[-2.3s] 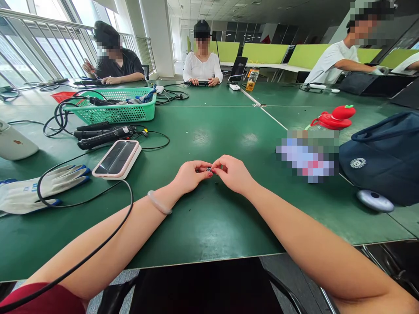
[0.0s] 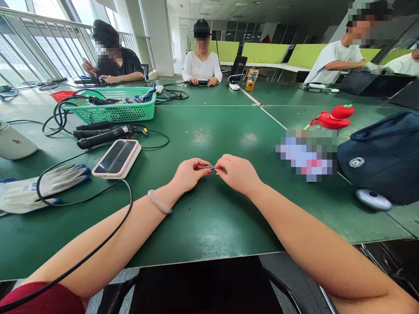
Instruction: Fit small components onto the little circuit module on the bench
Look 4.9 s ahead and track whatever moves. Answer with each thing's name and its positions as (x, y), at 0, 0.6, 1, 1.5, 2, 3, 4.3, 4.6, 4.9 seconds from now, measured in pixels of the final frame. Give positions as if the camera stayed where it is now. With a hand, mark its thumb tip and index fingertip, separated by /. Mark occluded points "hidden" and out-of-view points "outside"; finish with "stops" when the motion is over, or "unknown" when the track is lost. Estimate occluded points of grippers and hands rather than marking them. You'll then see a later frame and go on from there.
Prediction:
left hand: (212, 171)/(210, 166) (212, 170)/(211, 165) (212, 166)/(211, 161) (213, 171)/(213, 164) (214, 174)/(215, 169) (210, 169)/(213, 162) (158, 155)/(160, 154) (156, 152)/(161, 151) (197, 162)/(202, 157)
right hand: (217, 168)/(218, 172) (215, 167)/(217, 172) (219, 168)/(216, 166) (224, 163)/(223, 168) (216, 168)/(215, 172) (206, 172)/(210, 172) (220, 165)/(218, 167) (219, 166)/(217, 168) (211, 178)/(209, 169)

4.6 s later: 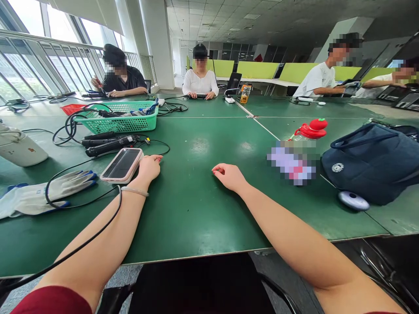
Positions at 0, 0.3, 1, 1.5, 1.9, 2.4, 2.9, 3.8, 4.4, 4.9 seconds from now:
small circuit module: hidden hidden (205, 183) (201, 172) (203, 173) (203, 174) stops
left hand: (158, 159)/(163, 158) (195, 167)/(199, 163) (197, 171)/(203, 172) (202, 178)/(205, 170) (204, 179)/(207, 170) (205, 179)/(209, 165) (200, 176)/(208, 169) (202, 180)/(202, 175) (199, 178)/(199, 173) (202, 180)/(200, 174)
right hand: (215, 171)/(213, 173) (208, 182)/(206, 174) (206, 187)/(203, 184) (209, 173)/(207, 173) (206, 173)/(206, 173) (205, 174)/(204, 174) (210, 177)/(207, 179) (209, 175)/(207, 178) (206, 184)/(206, 183) (208, 177)/(207, 179)

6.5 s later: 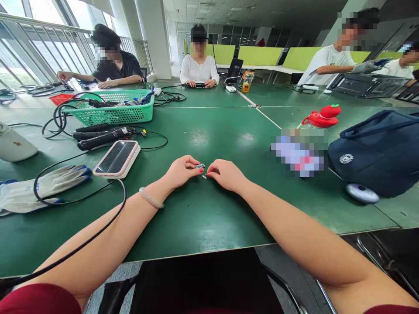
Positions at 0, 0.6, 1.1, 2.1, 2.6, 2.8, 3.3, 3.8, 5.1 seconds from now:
right hand: (207, 173)/(209, 176) (204, 175)/(207, 178) (211, 168)/(210, 171) (208, 173)/(209, 170) (212, 172)/(211, 175) (214, 173)/(214, 175) (214, 171)/(213, 174) (217, 171)/(215, 172) (208, 169)/(206, 166)

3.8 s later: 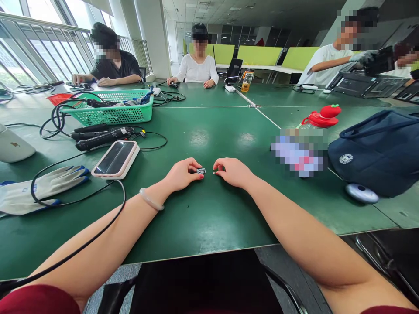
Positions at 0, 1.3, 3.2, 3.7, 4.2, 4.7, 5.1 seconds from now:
left hand: (204, 177)/(201, 170) (205, 176)/(201, 169) (155, 155)/(157, 154) (175, 155)/(179, 152) (199, 164)/(203, 161) (198, 162)/(202, 163) (201, 170)/(206, 163)
right hand: (217, 172)/(215, 173) (208, 169)/(206, 167) (213, 163)/(212, 164) (206, 175)/(206, 168) (206, 176)/(204, 171) (205, 176)/(204, 178) (206, 168)/(207, 168)

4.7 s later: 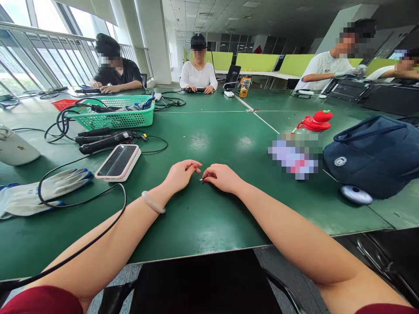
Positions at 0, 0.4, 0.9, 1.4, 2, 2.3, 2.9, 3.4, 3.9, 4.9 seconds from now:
small circuit module: (204, 178) (201, 169) (202, 169) (201, 170) (201, 171) (200, 172) (198, 170) (199, 172) (199, 173) (196, 171)
left hand: (197, 165)/(201, 166) (200, 173)/(205, 166) (205, 174)/(208, 165) (201, 175)/(207, 166) (202, 177)/(206, 167) (202, 176)/(206, 166) (201, 172)/(203, 168) (201, 176)/(200, 171) (202, 178)/(197, 172) (197, 173)/(194, 169)
right hand: (204, 179)/(203, 180) (205, 170)/(206, 170) (204, 169)/(205, 170) (204, 172)/(204, 173) (204, 171)/(203, 173) (205, 169)/(204, 174) (210, 179)/(213, 182) (213, 175)/(214, 177) (210, 175)/(210, 179) (201, 177)/(201, 180)

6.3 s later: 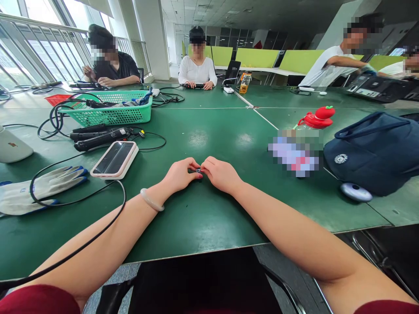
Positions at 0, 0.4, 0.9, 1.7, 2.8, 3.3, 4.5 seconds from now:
left hand: (202, 176)/(198, 171) (202, 175)/(198, 170) (203, 177)/(199, 170) (199, 170)/(200, 165) (205, 170)/(203, 164) (205, 173)/(205, 166) (206, 176)/(203, 170)
right hand: (202, 169)/(202, 171) (205, 170)/(204, 171) (203, 171)/(206, 173) (204, 170)/(206, 172) (213, 173)/(212, 171) (210, 170)/(210, 174) (206, 169)/(205, 172)

